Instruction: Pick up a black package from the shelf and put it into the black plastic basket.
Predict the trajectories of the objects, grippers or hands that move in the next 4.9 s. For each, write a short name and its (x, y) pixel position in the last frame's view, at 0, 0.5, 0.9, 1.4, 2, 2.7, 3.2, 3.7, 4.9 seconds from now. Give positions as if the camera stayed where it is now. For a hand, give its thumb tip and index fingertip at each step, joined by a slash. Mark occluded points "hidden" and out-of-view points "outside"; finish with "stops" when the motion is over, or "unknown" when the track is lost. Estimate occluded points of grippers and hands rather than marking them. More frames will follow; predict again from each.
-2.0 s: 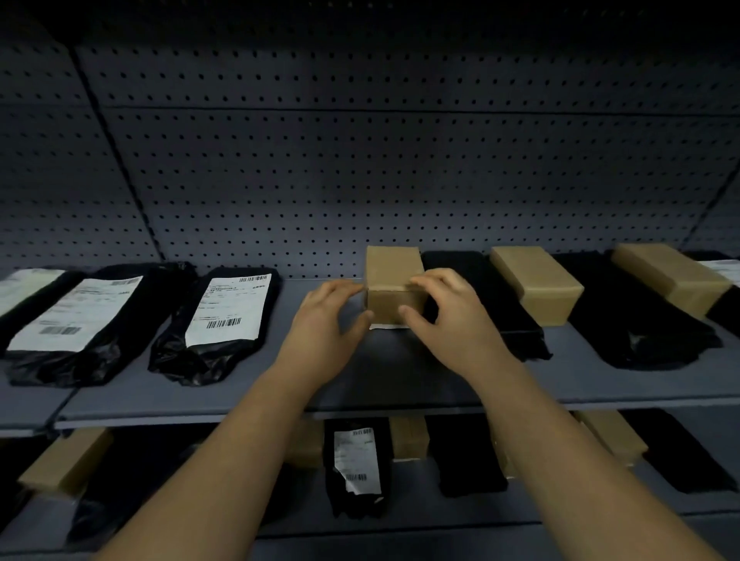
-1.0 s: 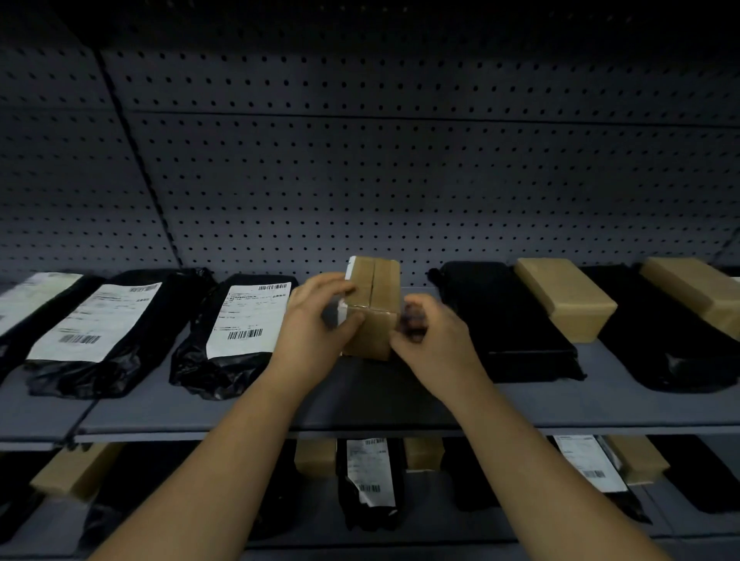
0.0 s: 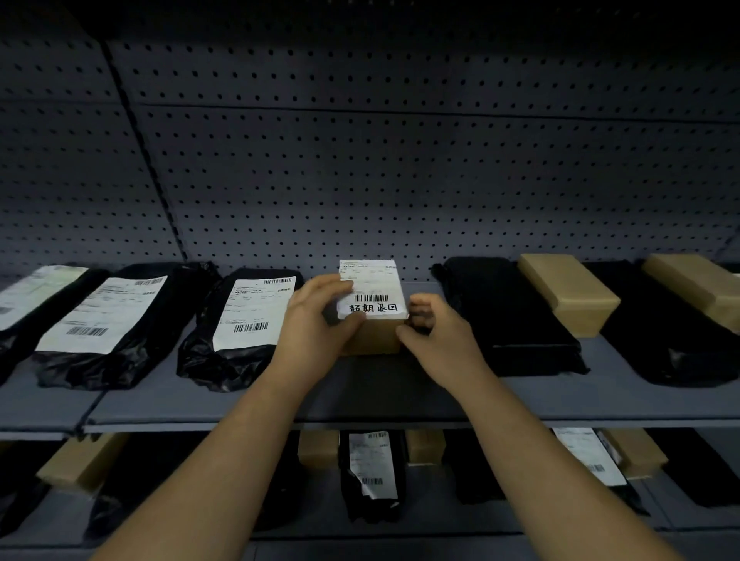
small brown cardboard box with label: (371, 304) (368, 303) (364, 272) (367, 289) (344, 283) (330, 293) (559, 343) outside hidden
left hand: (358, 316)/(350, 288) (345, 313)/(343, 298) (340, 325)/(338, 292) (338, 333)/(334, 298) (306, 337)/(303, 298) (270, 350)/(275, 310) (404, 421)/(410, 360) outside unknown
right hand: (399, 326)/(405, 299) (386, 313)/(399, 286) (384, 327)/(394, 286) (390, 333)/(407, 285) (361, 332)/(390, 277) (333, 370)/(370, 321) (558, 465)/(586, 386) unknown

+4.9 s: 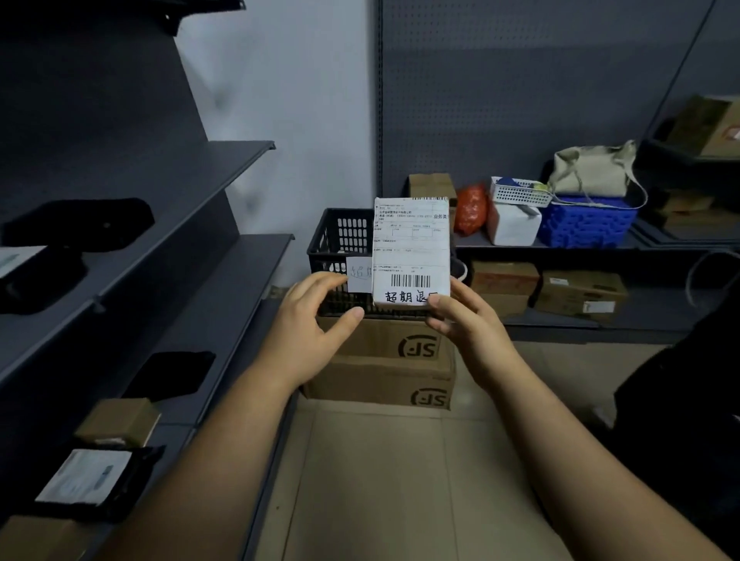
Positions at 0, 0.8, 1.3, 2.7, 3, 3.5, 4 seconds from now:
small brown cardboard box with label: (412, 253) (417, 183) (417, 176) (370, 247) (353, 266) (340, 284) (341, 284)
left hand: (359, 307)/(349, 277) (386, 203)/(381, 189) (394, 188)/(388, 179) (354, 219)/(348, 222) (338, 224)/(331, 224) (326, 229)/(321, 230) (328, 231)/(324, 231)
right hand: (427, 304)/(425, 276) (425, 207)/(428, 199) (426, 190)/(425, 187) (379, 241)/(376, 242) (364, 255)/(361, 257) (352, 266)/(349, 272) (344, 268)/(345, 269)

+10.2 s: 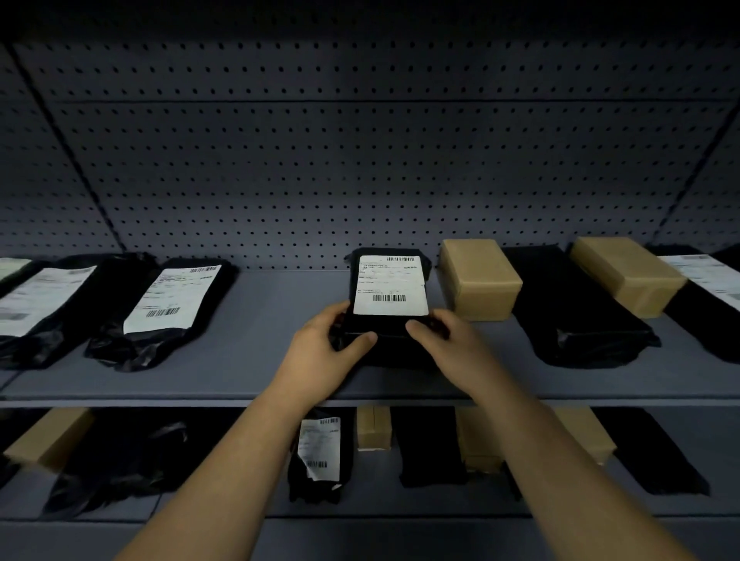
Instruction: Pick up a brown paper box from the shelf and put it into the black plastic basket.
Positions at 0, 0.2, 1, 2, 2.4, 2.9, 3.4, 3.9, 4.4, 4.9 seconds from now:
black plastic package with label: (388, 303) (380, 301) (344, 282) (296, 306) stops
small brown cardboard box with label: (479, 278) (479, 278) (479, 278) (479, 278) (479, 278) (468, 278) (434, 291) (434, 294) (427, 302) (431, 269)
left hand: (372, 335)/(359, 300) (363, 336)/(350, 302) (318, 344)/(303, 299) (347, 311)/(339, 283) (448, 308)/(437, 277) (459, 303)/(441, 275) (440, 294)/(441, 276) (423, 309)/(415, 285) (419, 314)/(405, 287) (420, 315)/(415, 278)
right hand: (408, 318)/(413, 313) (397, 322)/(399, 307) (360, 343)/(370, 299) (396, 311)/(407, 285) (488, 304)/(494, 274) (491, 304)/(491, 273) (468, 315)/(466, 302) (468, 291)/(465, 279) (479, 294)/(467, 300) (461, 310)/(464, 286)

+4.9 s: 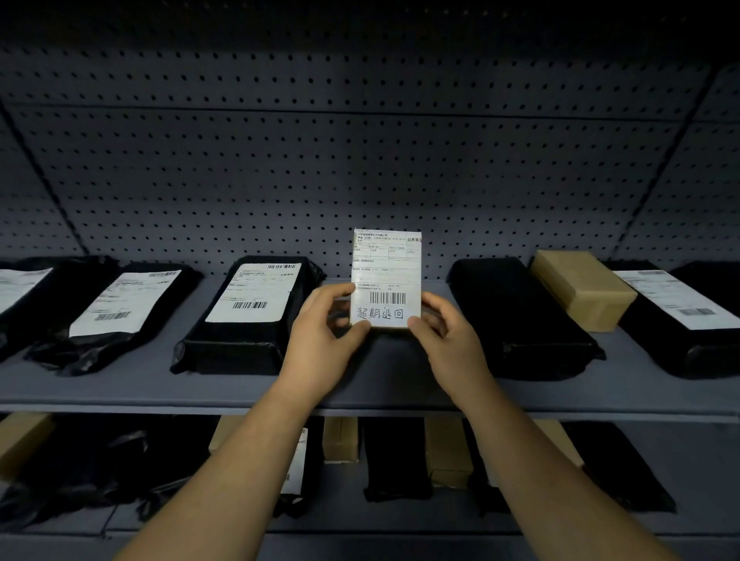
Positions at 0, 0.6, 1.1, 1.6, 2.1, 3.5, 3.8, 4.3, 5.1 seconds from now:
small brown cardboard box with label: (386, 279) (380, 286) (370, 289) (440, 379) hidden hidden hidden hidden outside
left hand: (365, 323)/(359, 287) (357, 325)/(350, 291) (335, 345)/(330, 307) (313, 450)/(326, 380) outside unknown
right hand: (409, 320)/(412, 296) (403, 317)/(408, 284) (391, 341)/(406, 300) (448, 490)/(487, 424) unknown

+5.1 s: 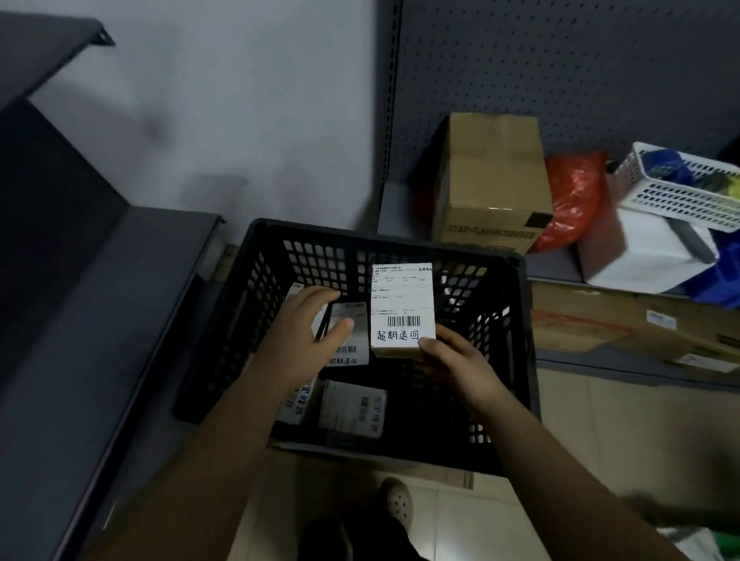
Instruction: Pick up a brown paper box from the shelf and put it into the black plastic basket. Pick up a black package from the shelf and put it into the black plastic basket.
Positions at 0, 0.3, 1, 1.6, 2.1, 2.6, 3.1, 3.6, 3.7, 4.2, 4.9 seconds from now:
small brown cardboard box with label: (402, 309) (382, 328) (353, 404) (347, 402) (349, 406) (349, 406) hidden hidden hidden hidden hidden
left hand: (348, 320)/(341, 292) (336, 330)/(327, 310) (311, 349)/(309, 332) (316, 354)/(314, 335) (309, 317)/(306, 281) (127, 365)/(84, 276) unknown
right hand: (421, 342)/(422, 328) (404, 354)/(403, 340) (383, 387)/(372, 382) (362, 399)/(364, 381) (352, 326)/(365, 290) (271, 326)/(273, 220) unknown

